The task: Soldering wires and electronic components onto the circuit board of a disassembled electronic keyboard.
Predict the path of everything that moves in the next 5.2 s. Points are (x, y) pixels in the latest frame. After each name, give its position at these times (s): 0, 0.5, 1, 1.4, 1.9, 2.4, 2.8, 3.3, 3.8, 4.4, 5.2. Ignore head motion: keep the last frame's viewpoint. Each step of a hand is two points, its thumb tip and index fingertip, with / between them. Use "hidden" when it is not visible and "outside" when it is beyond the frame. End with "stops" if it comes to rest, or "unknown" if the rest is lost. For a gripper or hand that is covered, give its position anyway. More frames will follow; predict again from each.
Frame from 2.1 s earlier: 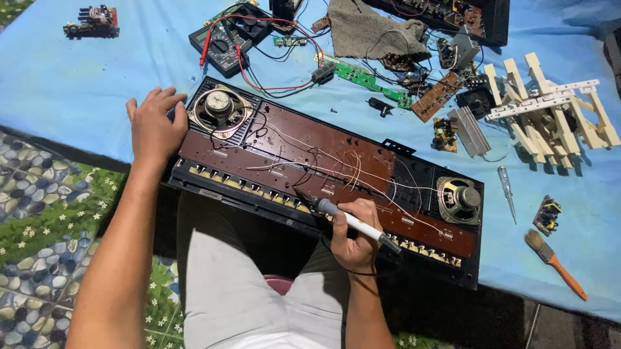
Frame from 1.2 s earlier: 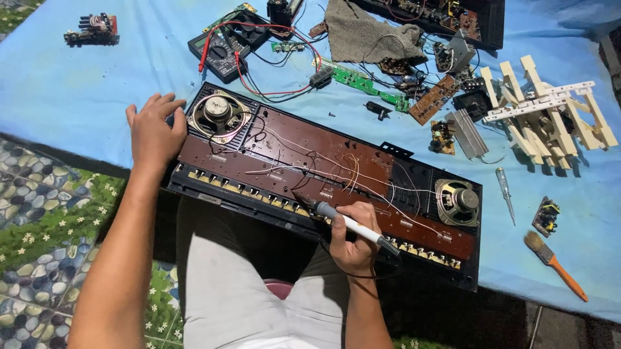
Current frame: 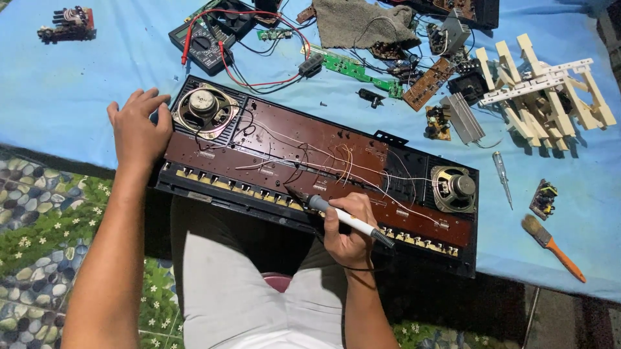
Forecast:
white and gray soldering iron: (343, 216) (340, 217) (358, 229) (367, 233) stops
right hand: (326, 208)/(331, 201) (324, 211)/(329, 204) (350, 221)/(351, 217) (361, 223)/(360, 220) stops

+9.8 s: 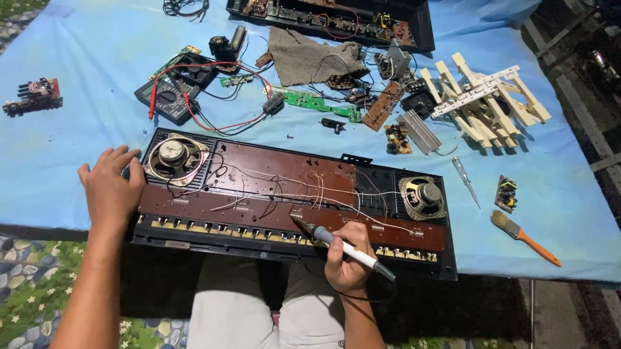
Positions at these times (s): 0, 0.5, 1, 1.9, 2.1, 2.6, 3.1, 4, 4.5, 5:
left hand: (135, 164)/(137, 154) (132, 164)/(137, 154) (133, 162)/(136, 152) (129, 157)/(133, 147) (129, 156)/(132, 148) (130, 157)/(132, 148) (130, 156)/(133, 147) (127, 156)/(130, 147) stops

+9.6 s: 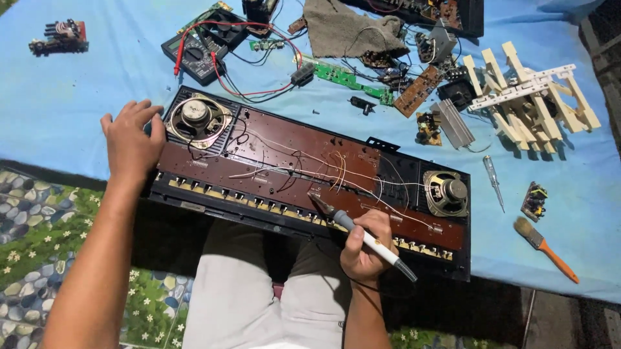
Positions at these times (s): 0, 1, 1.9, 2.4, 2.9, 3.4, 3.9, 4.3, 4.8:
white and gray soldering iron: (362, 234) (356, 191) stops
right hand: (356, 226)/(357, 222) (342, 184)/(348, 177) stops

